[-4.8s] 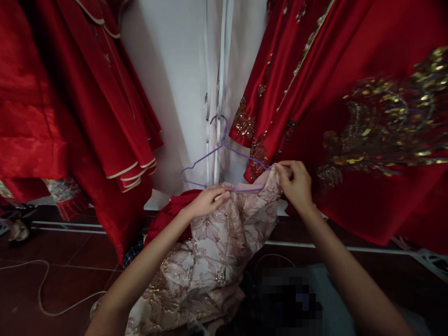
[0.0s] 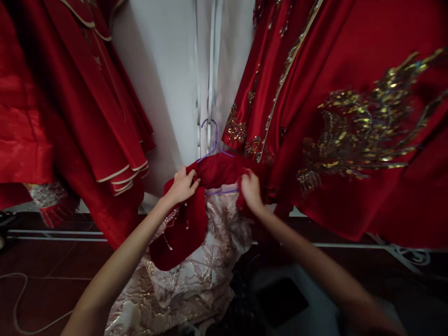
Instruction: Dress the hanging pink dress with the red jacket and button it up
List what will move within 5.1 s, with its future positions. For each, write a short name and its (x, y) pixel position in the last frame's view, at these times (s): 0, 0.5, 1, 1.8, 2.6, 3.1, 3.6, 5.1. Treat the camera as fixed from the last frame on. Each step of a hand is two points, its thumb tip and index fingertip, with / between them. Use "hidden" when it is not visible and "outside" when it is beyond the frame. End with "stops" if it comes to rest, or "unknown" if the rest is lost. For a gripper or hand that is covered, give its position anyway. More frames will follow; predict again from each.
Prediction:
short red jacket: (199, 201) (203, 201) (210, 198) (210, 201) stops
left hand: (199, 181)/(195, 180) (188, 186)/(184, 184) (212, 197)/(213, 190) (209, 200)/(209, 198) (212, 199)/(212, 201) (213, 199)/(212, 201) (211, 202)/(216, 199) (224, 227)/(226, 221)
right hand: (243, 178)/(236, 174) (223, 195)/(229, 179) (208, 186)/(209, 188) (215, 200)/(213, 193) (218, 195)/(214, 188) (216, 198)/(213, 186) (217, 214)/(227, 188) (229, 218)/(224, 218)

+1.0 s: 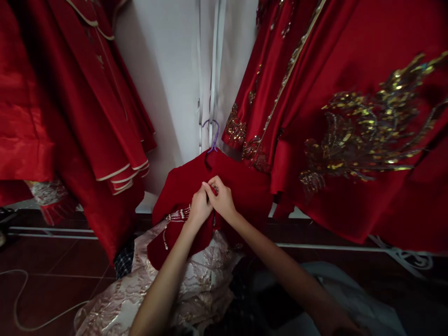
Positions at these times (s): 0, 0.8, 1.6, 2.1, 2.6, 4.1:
left hand: (212, 197)/(213, 190) (209, 200)/(209, 198) (212, 199)/(212, 201) (213, 199)/(212, 201) (211, 202)/(217, 199) (224, 227)/(226, 222)
right hand: (208, 185)/(209, 188) (215, 200)/(213, 193) (218, 195)/(214, 188) (216, 198)/(214, 186) (217, 214)/(227, 188) (229, 218)/(224, 218)

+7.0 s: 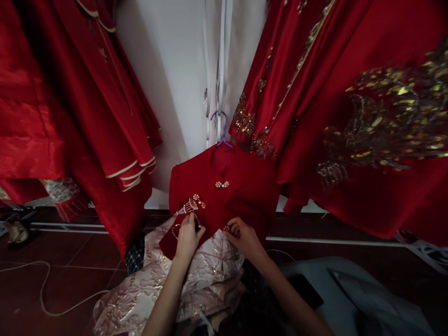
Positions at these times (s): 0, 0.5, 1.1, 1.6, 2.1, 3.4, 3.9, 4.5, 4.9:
left hand: (202, 226)/(200, 221) (207, 228)/(203, 219) (207, 226)/(207, 226) (206, 225)/(209, 221) (207, 227)/(208, 221) (170, 237)/(166, 233) (170, 238)/(167, 235) (181, 232)/(183, 230) (206, 230)/(207, 224)
right hand: (226, 232)/(228, 226) (217, 231)/(222, 230) (212, 224)/(215, 223) (216, 221)/(219, 221) (211, 221)/(213, 222) unknown

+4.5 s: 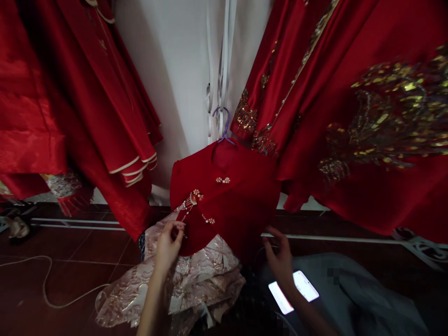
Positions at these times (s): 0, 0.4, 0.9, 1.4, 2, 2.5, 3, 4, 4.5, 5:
pink brocade dress: (194, 277) (194, 277) (194, 277) (194, 277) (194, 277) (194, 277) (194, 277) (226, 243) (221, 241) (222, 240)
short red jacket: (222, 198) (224, 197) (223, 198) (224, 197) (224, 198) (227, 199) (229, 202) (206, 188) (188, 204) (172, 218)
left hand: (183, 228)/(184, 226) (208, 227)/(208, 221) (210, 225)/(209, 222) (210, 225)/(207, 223) (200, 199)/(201, 197) (227, 185)/(227, 181) (229, 182)/(229, 182) (177, 171)/(175, 161) unknown
right hand: (265, 237)/(268, 228) (217, 227)/(216, 218) (215, 223)/(214, 219) (215, 224)/(213, 221) (223, 230)/(219, 225) (238, 240)/(233, 237) (245, 223)/(238, 220) (258, 164)/(265, 173) (274, 160)/(269, 162) (273, 157)/(269, 157)

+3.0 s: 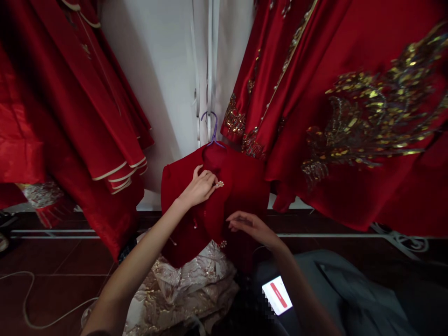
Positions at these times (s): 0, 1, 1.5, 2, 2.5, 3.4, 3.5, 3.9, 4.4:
pink brocade dress: (193, 285) (212, 248) (206, 246) (208, 245) (201, 251) (206, 255) (204, 255) (205, 259) (204, 259)
short red jacket: (214, 205) (193, 191) (175, 209) (157, 226) stops
purple hanger: (214, 141) (214, 141) (214, 141) (214, 141) (214, 141) (214, 151) (213, 151) stops
left hand: (218, 185)/(218, 185) (167, 175)/(164, 165) unknown
right hand: (233, 225)/(228, 222) (245, 166)/(253, 174) (260, 161)/(256, 164) (260, 159)/(256, 159) (262, 189)/(261, 193) (274, 180)/(270, 182) (280, 177)/(276, 179) (297, 173)/(291, 176) (299, 173)/(294, 175)

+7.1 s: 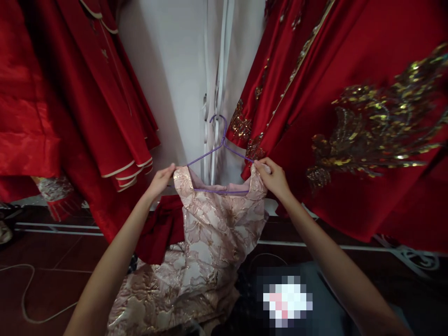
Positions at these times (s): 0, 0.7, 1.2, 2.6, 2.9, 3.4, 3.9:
short red jacket: (162, 229) (168, 212) (177, 196) (185, 197) (189, 191) (194, 187) (211, 196)
left hand: (177, 170)/(182, 173) (179, 155)/(179, 160) (180, 161)/(178, 165) (195, 165)/(193, 173) (194, 168)/(192, 176) (194, 170)/(193, 168) (205, 176)/(200, 174)
right hand: (257, 164)/(256, 169) (256, 169)/(257, 174) (243, 160)/(254, 171) (215, 181)/(210, 173) (241, 169)/(240, 162) (283, 173)/(281, 169) (234, 178)/(231, 173)

